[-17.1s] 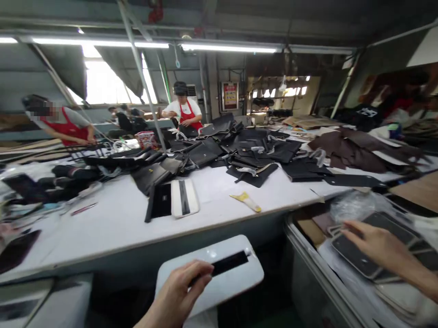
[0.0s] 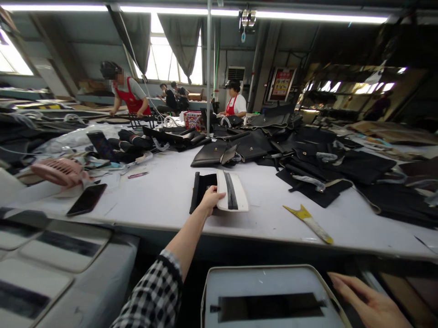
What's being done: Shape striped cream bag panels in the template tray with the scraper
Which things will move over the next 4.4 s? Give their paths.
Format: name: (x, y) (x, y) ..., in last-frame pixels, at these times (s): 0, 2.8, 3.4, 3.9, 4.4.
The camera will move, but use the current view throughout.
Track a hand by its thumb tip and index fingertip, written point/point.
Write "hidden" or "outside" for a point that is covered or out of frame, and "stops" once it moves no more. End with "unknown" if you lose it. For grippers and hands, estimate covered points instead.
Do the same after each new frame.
white slotted template tray: (270, 305) (273, 315) outside outside (216, 319)
striped cream bag panel with black flap: (226, 192) hidden (306, 286) (309, 299) (282, 316)
left hand: (226, 192)/(224, 190) (208, 292)/(217, 297) (213, 289)/(223, 296) (215, 291)/(224, 289) (209, 288)/(223, 293)

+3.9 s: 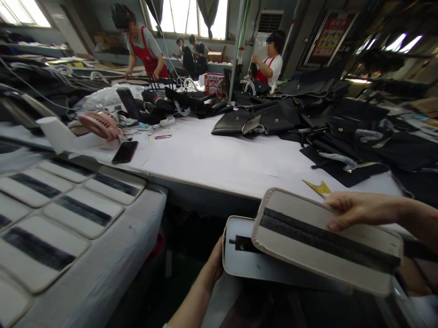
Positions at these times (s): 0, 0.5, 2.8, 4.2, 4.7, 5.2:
white slotted template tray: (264, 262) (231, 250) hidden (292, 221) stops
striped cream bag panel with black flap: (325, 241) (294, 251) (288, 248) (297, 250) stops
right hand: (333, 230)/(326, 236) (293, 242)/(279, 239) (249, 256)/(237, 234) (253, 257)/(239, 239) stops

